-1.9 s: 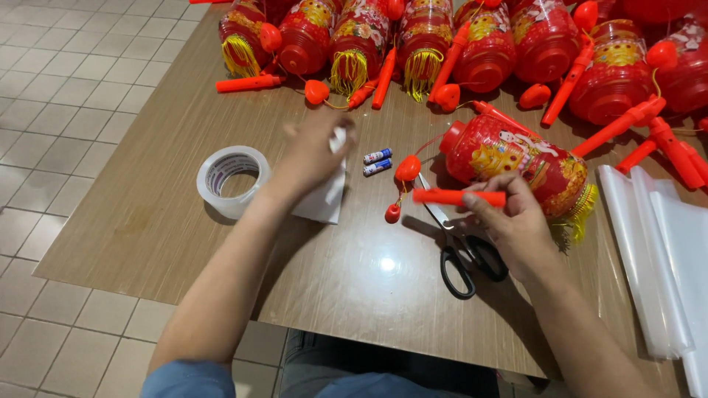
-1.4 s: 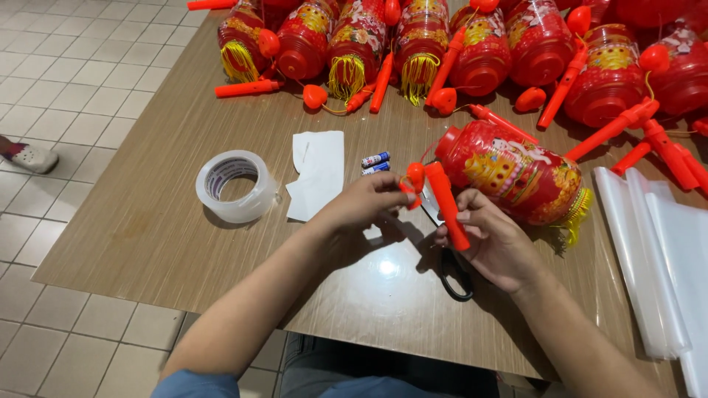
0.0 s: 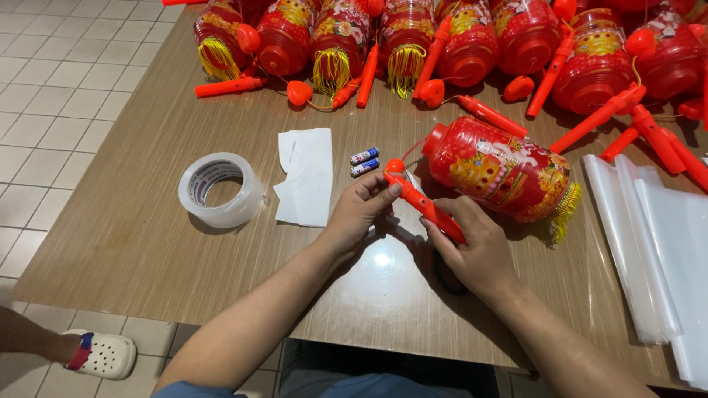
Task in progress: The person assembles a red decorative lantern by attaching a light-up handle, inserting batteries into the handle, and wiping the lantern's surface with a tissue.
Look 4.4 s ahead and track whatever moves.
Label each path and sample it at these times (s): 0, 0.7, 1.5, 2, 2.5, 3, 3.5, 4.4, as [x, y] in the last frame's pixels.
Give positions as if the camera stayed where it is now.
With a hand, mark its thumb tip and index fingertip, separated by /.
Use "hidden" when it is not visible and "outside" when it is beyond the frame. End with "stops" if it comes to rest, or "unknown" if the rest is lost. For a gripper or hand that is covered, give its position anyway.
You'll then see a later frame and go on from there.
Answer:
red lantern handle stick: [426, 208] [422, 198] [433, 216] [432, 212] [421, 201] [423, 208] [421, 207] [386, 229]
left hand: [403, 182]/[405, 182] [405, 184]/[410, 169] [413, 190]/[418, 176] [408, 184]/[412, 169] [406, 180]/[408, 177] [404, 177]/[412, 174] [406, 182]/[410, 177] [308, 161]/[286, 165]
right hand: [423, 223]/[432, 204] [435, 211]/[428, 210] [444, 199]/[437, 234] [444, 198]/[430, 219] [435, 209]/[428, 209] [414, 226]/[427, 209] [418, 224]/[428, 201] [399, 257]/[400, 227]

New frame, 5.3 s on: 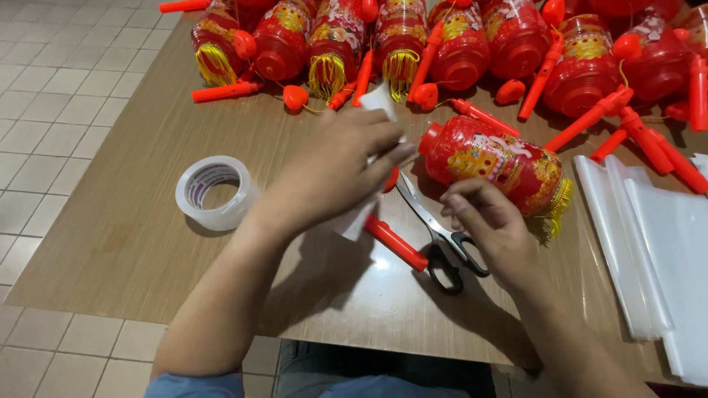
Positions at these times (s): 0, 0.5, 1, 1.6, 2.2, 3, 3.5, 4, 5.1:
red decorative lantern with yellow tassel: [493, 164] [493, 164] [493, 164] [493, 164] [493, 164] [493, 164] [485, 169] [427, 177] [375, 211]
red lantern handle stick: [393, 242] [402, 249] [391, 218] [441, 223] [417, 238] [374, 225] [356, 233] [353, 245] hidden
white tissue: [365, 166] [587, 145] [525, 161] [458, 210] [441, 248] [528, 180] [517, 149] [489, 158] [395, 135]
left hand: [409, 154]/[396, 164] [408, 213]/[417, 198] [383, 221]/[408, 204] [416, 237]/[408, 205] [411, 222]/[411, 210] [359, 162]/[361, 180] [352, 189]/[333, 206] [368, 169]/[361, 174] [372, 192]/[373, 171]
right hand: [457, 202]/[443, 195] [603, 161]/[604, 124] [549, 153]/[525, 130] [453, 177]/[437, 200] [422, 214]/[417, 276] [486, 197]/[481, 193] [487, 207]/[507, 156] [450, 185]/[447, 175] [376, 161]/[368, 134]

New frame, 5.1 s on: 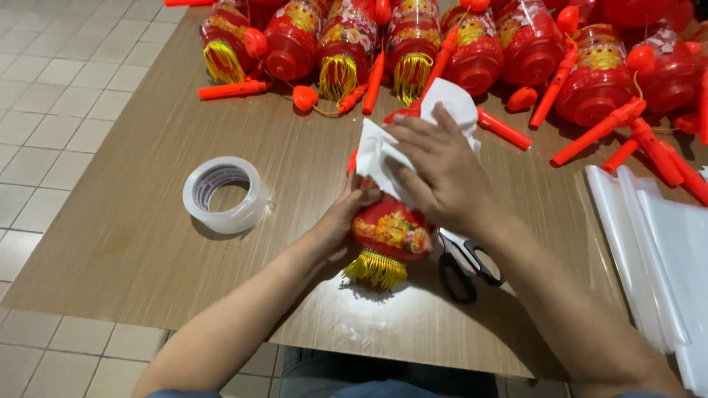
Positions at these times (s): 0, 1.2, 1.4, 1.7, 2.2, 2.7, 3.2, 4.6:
red decorative lantern with yellow tassel: [393, 216] [404, 171] [429, 181] [406, 164] [422, 167] [419, 172] [398, 168] [401, 194]
white tissue: [412, 138] [455, 134] [462, 185] [454, 140] [468, 144] [459, 152] [468, 135] [437, 127]
left hand: [381, 194]/[380, 173] [396, 210]/[363, 144] [385, 205]/[388, 158] [394, 207]/[356, 151] [368, 183]/[365, 149] [378, 177]/[365, 134] [401, 197]/[348, 141] [390, 230]/[360, 153]
right hand: [387, 164]/[379, 137] [451, 157]/[427, 152] [447, 135]/[423, 143] [448, 156]/[413, 165] [459, 169]/[423, 179] [453, 166]/[422, 160] [497, 137]/[470, 144] [425, 166]/[444, 126]

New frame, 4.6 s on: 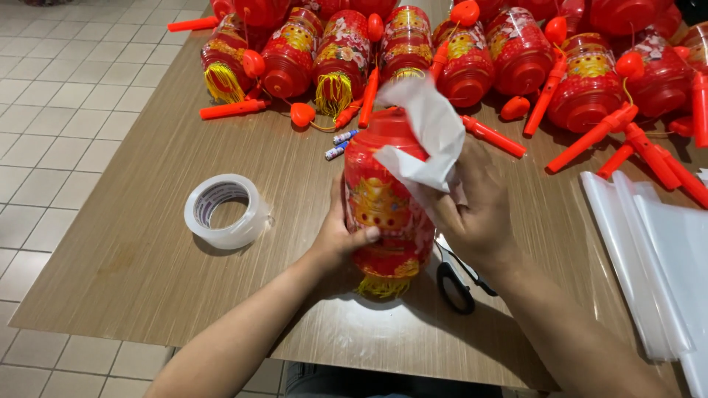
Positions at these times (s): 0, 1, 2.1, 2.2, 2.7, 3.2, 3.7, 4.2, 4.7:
red decorative lantern with yellow tassel: [386, 205] [394, 199] [357, 161] [356, 163] [363, 168] [418, 201] [398, 200] [403, 221] [397, 213]
white tissue: [426, 138] [525, 99] [369, 232] [369, 249] [409, 258] [454, 247] [432, 255] [563, 98] [476, 148]
left hand: [385, 238]/[356, 163] [363, 216]/[378, 172] [315, 156]/[371, 160] [310, 155]/[366, 159] [314, 171]/[367, 167] [376, 194]/[387, 167] [386, 212]/[379, 172] [402, 243]/[383, 183] [387, 222]/[387, 178]
right hand: [415, 176]/[432, 137] [565, 111]/[563, 94] [391, 268]/[361, 244] [393, 282]/[358, 262] [415, 260]/[412, 231] [491, 163]/[423, 162] [440, 184]/[414, 180] [616, 90]/[666, 70] [445, 159]/[440, 135]

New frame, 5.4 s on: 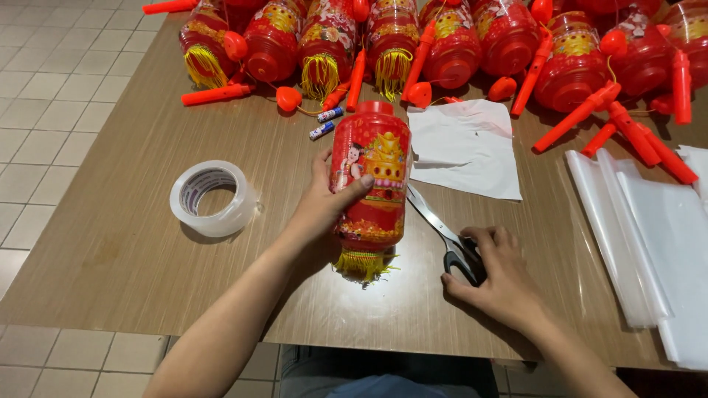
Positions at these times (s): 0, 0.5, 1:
red decorative lantern with yellow tassel: [371, 180] [398, 193] [400, 218]
black-handled scissors: [450, 239] [507, 226] [395, 139]
left hand: [368, 179]/[338, 147] [404, 181]/[368, 153] [421, 174]/[399, 125]
right hand: [447, 281]/[460, 239] [509, 256]/[521, 223] [396, 189]/[426, 145]

